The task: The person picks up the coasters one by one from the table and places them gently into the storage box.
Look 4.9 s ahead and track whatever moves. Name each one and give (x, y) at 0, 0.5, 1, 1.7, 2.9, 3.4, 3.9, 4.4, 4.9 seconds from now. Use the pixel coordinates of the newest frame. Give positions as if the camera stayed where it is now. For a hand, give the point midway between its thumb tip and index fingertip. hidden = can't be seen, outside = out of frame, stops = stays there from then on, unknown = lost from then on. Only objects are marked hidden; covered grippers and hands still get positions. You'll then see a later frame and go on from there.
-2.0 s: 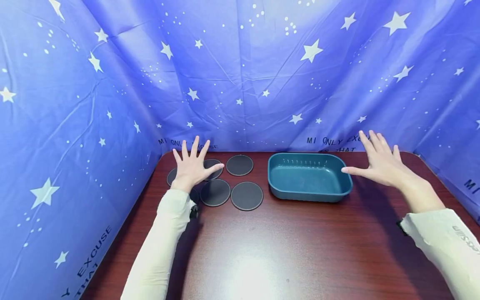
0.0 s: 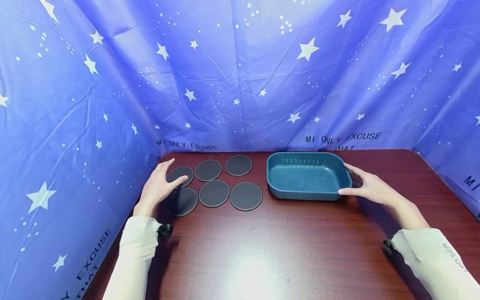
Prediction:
round black coaster: (181, 202) (181, 202) (181, 202) (184, 203) (193, 199) (196, 200) (193, 200) (193, 193) (205, 187)
left hand: (182, 168) (176, 183) (173, 194) (178, 204) (185, 200) (190, 199) (183, 195) (182, 189) (194, 182)

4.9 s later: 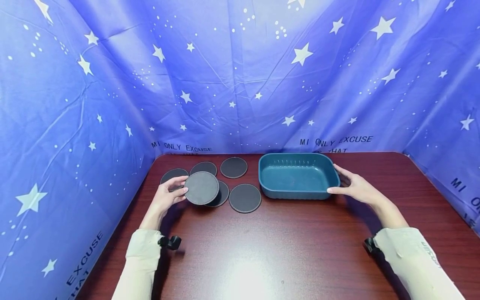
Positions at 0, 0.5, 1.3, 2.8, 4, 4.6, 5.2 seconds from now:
round black coaster: (201, 188) (213, 183) (241, 175) (293, 169) (302, 182) stops
left hand: (189, 184) (201, 179) (228, 170) (283, 166) (292, 178) (291, 170) (270, 163)

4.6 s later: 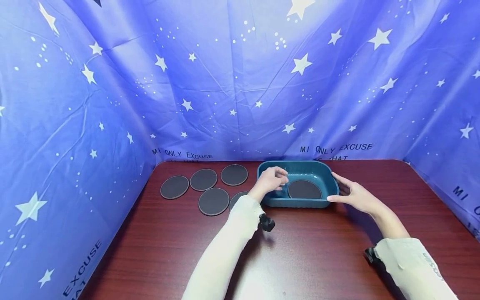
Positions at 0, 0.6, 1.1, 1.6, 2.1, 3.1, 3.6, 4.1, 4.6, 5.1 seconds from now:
round black coaster: (214, 202) (214, 202) (214, 202) (214, 202) (213, 200) (215, 200) (214, 198) (211, 195) (214, 188) (224, 182)
left hand: (292, 177) (270, 170) (221, 179) (204, 193) (208, 202) (210, 197) (206, 196) (202, 193) (204, 185) (214, 180)

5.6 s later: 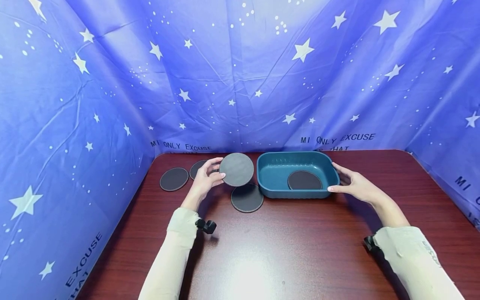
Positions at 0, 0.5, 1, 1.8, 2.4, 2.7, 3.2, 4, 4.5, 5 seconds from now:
round black coaster: (236, 169) (254, 166) (278, 168) (300, 175) (302, 180) stops
left hand: (226, 167) (245, 162) (269, 163) (293, 168) (295, 173) (295, 175) (291, 167) (244, 176) (240, 187) (237, 188)

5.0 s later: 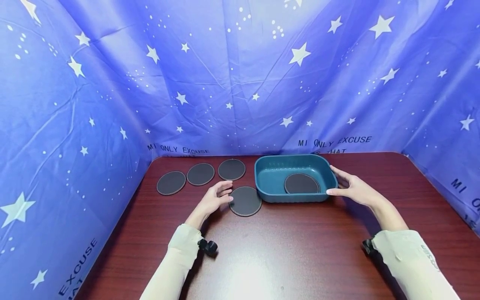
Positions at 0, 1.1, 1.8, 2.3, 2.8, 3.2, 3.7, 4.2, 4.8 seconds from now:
round black coaster: (245, 201) (243, 203) (235, 185) (246, 172) (264, 171) (282, 171) (295, 176) (296, 182) (299, 185)
left hand: (235, 191) (234, 196) (223, 180) (234, 168) (253, 166) (270, 165) (285, 169) (289, 175) (292, 177)

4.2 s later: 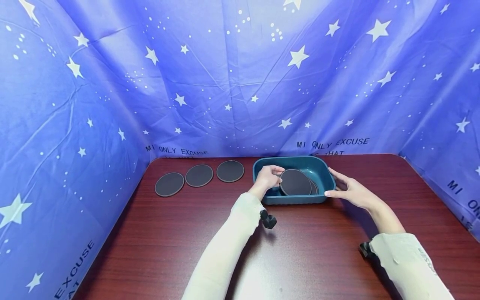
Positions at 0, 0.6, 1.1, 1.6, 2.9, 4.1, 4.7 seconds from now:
left hand: (288, 176) (291, 179) (287, 167) (280, 160) (209, 153) (166, 178) (168, 186)

